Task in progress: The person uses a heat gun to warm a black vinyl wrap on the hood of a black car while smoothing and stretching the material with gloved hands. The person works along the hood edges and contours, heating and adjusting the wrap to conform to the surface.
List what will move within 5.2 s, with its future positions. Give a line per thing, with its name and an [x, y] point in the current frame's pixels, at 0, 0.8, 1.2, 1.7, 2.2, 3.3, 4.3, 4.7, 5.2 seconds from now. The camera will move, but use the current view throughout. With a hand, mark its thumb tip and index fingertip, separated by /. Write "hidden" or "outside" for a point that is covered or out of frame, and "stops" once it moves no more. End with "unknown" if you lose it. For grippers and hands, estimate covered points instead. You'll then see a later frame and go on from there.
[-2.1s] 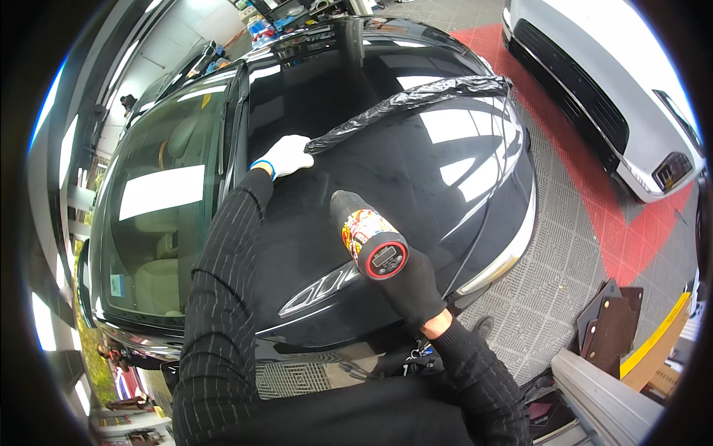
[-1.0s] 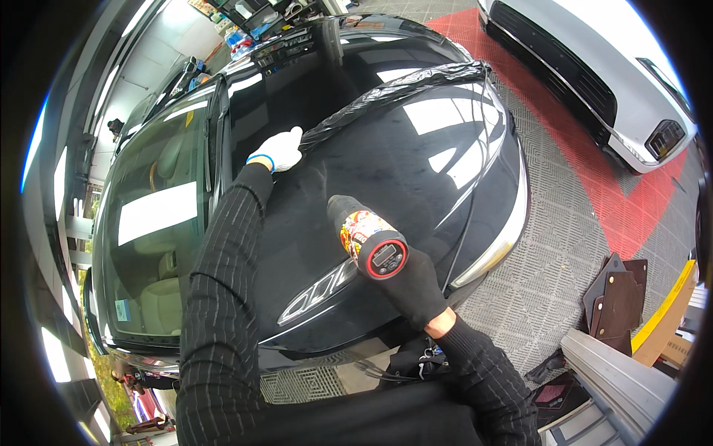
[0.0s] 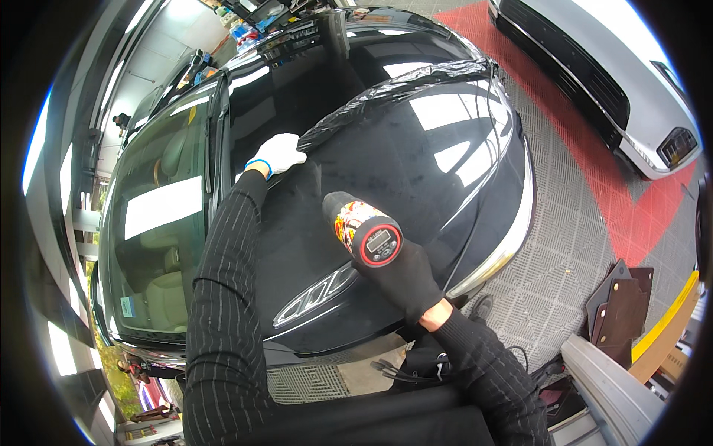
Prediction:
heat gun with colorful stickers: [359, 226] [366, 238] [371, 242] [378, 233] [382, 230] [388, 236] [421, 226] [423, 203] [404, 209]
black vinyl wrap: [321, 130] [323, 128] [324, 131] [326, 127] [336, 119] [337, 118] [338, 123] [342, 118] [343, 123]
left hand: [303, 158]/[295, 150] [301, 160]/[294, 155] [304, 166]/[297, 160] [306, 152]/[301, 140] [322, 144]/[310, 129] [314, 149]/[309, 142] [313, 153]/[311, 140] [322, 146]/[319, 135] [325, 147]/[322, 139]
right hand: [355, 260]/[368, 238] [368, 268]/[378, 247] [373, 272]/[381, 249] [379, 266]/[388, 243] [375, 261]/[387, 236] [388, 265]/[397, 242] [424, 258]/[429, 236] [427, 234]/[429, 210] [412, 234]/[414, 215]

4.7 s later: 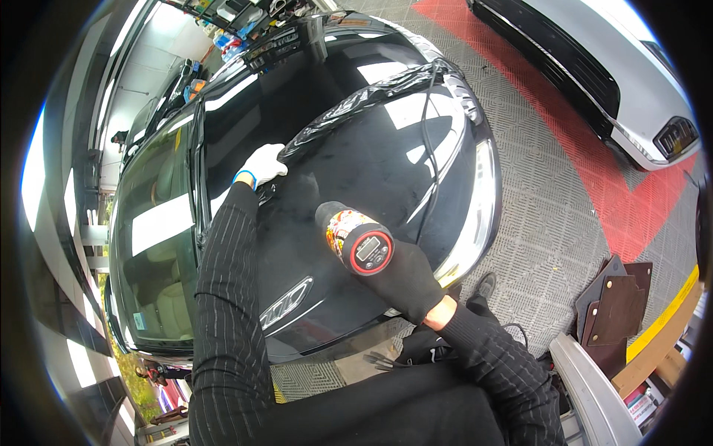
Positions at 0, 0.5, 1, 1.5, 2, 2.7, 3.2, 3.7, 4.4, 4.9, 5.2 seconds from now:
heat gun with colorful stickers: [352, 235] [336, 241] [347, 245] [354, 251] [370, 244] [426, 276] [347, 249] [346, 258] [381, 251] [393, 229] [361, 218]
black vinyl wrap: [301, 140] [300, 147] [302, 144] [301, 147] [306, 144] [315, 137] [312, 137] [314, 137] [313, 139] [320, 136] [325, 130]
left hand: [284, 171]/[282, 159] [285, 172]/[284, 164] [285, 174]/[282, 167] [286, 177]/[284, 170] [296, 172]/[293, 158] [307, 159]/[303, 148] [302, 158]/[300, 149] [303, 161]/[301, 151] [312, 160]/[304, 148] [312, 156]/[305, 147] [309, 159]/[311, 151]
right hand: [354, 266]/[361, 240] [342, 266]/[349, 245] [356, 271]/[363, 252] [364, 273]/[369, 255] [381, 268]/[383, 241] [467, 286]/[454, 247] [356, 268]/[361, 239] [358, 275]/[363, 254] [391, 271]/[395, 249] [404, 248]/[407, 226] [379, 234]/[375, 216]

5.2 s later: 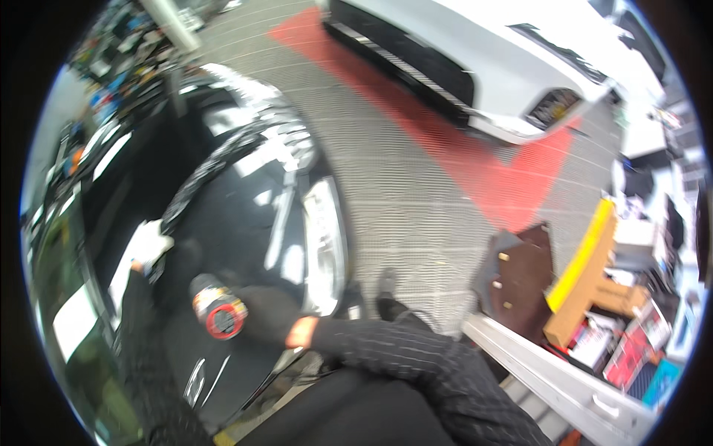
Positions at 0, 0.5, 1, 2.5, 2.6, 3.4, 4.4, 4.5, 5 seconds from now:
heat gun with colorful stickers: [215, 304] [219, 307] [242, 316] [264, 294] [263, 296] [271, 302] [258, 259] [255, 258] [268, 260]
black vinyl wrap: [175, 210] [177, 206] [177, 215] [182, 211] [183, 210] [183, 215] [193, 202] [194, 203] [190, 209]
left hand: [168, 244]/[168, 233] [160, 240]/[165, 233] [169, 242]/[166, 233] [189, 214]/[190, 212] [183, 215]/[184, 215] [181, 221]/[182, 221] [193, 209]/[194, 208] [193, 211]/[195, 210] [191, 218]/[190, 214]
right hand: [234, 315]/[227, 298] [238, 318]/[237, 308] [253, 330]/[250, 313] [286, 311]/[282, 289] [284, 311]/[277, 289] [290, 317]/[279, 290] [284, 268]/[269, 248] [282, 266]/[266, 247] [285, 267]/[276, 248]

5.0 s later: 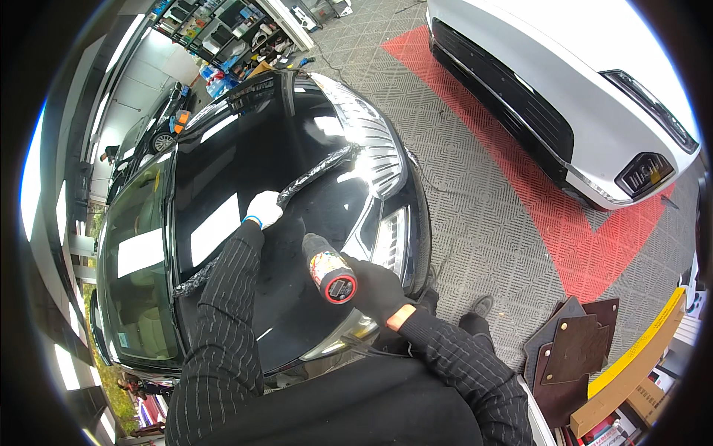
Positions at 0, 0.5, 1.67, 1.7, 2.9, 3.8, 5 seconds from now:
heat gun with colorful stickers: [328, 268] [334, 268] [334, 256] [334, 257] [362, 239] [370, 243] [365, 219]
black vinyl wrap: [280, 201] [280, 207] [289, 190] [289, 190] [300, 196] [294, 200] [299, 194]
left hand: [278, 209]/[279, 205] [281, 212]/[280, 212] [293, 194]/[292, 191] [293, 194]/[292, 192] [313, 190]/[309, 180] [308, 192]/[304, 194] [327, 182]/[324, 179]
right hand: [340, 278]/[337, 260] [344, 282]/[343, 260] [346, 269]/[347, 256] [346, 270]/[347, 257] [375, 252]/[378, 241] [390, 258]/[388, 247] [375, 233]/[376, 218]

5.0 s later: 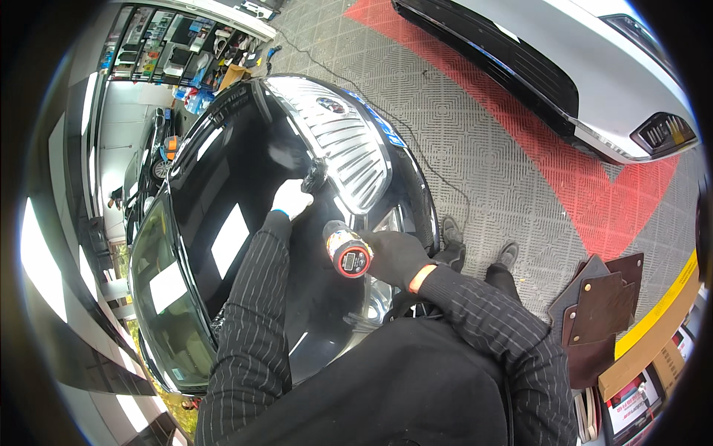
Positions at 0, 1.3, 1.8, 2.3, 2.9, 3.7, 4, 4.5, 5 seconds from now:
heat gun with colorful stickers: [345, 246] [368, 257] [360, 244] [366, 242] [404, 241] [390, 300] [412, 288] [416, 277] [426, 291]
black vinyl wrap: [290, 212] [291, 213] [292, 212] [295, 226] [272, 266] [272, 266] [272, 276] [264, 263] [262, 258]
left hand: [310, 198]/[307, 194] [316, 201]/[310, 190] [318, 201]/[317, 196] [322, 211]/[319, 206] [305, 211]/[288, 202] [428, 296]/[405, 287] [447, 274]/[424, 274] [441, 250]/[429, 251] [452, 259]/[435, 265]
right hand: [357, 261]/[358, 240] [386, 269]/[380, 247] [378, 255]/[374, 238] [384, 249]/[377, 236] [416, 240]/[410, 231] [390, 229]/[356, 197] [349, 200]/[335, 197] [342, 200]/[343, 193] [267, 260]/[247, 248]

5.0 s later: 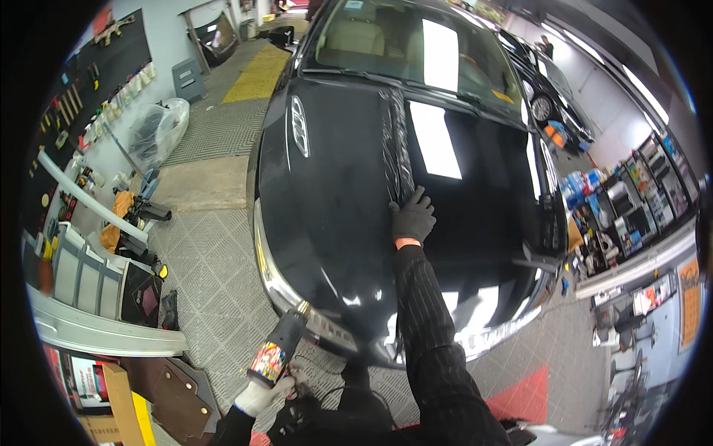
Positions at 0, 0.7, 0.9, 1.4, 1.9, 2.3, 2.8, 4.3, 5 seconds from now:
heat gun with colorful stickers: [278, 348] [286, 346] [286, 345] [284, 332] [291, 347] [314, 374] [342, 395] [362, 398] [352, 392]
black vinyl wrap: [402, 190] [391, 185] [390, 182] [398, 192] [403, 206] [415, 206] [415, 210] [415, 209] [420, 216]
left hand: [292, 385]/[294, 368] [305, 384]/[289, 355] [305, 375]/[299, 355] [300, 371]/[305, 354] [295, 381]/[306, 365] [305, 398]/[314, 386] [342, 419]/[336, 393] [365, 421]/[355, 398] [351, 419]/[343, 395]
right hand: [396, 202]/[421, 191] [376, 154]/[397, 146] [377, 139]/[387, 138] [392, 198]/[411, 179] [400, 321]/[431, 304] [425, 322]/[439, 315] [425, 322]/[432, 317] [417, 330]/[421, 325] [427, 335]/[439, 335]

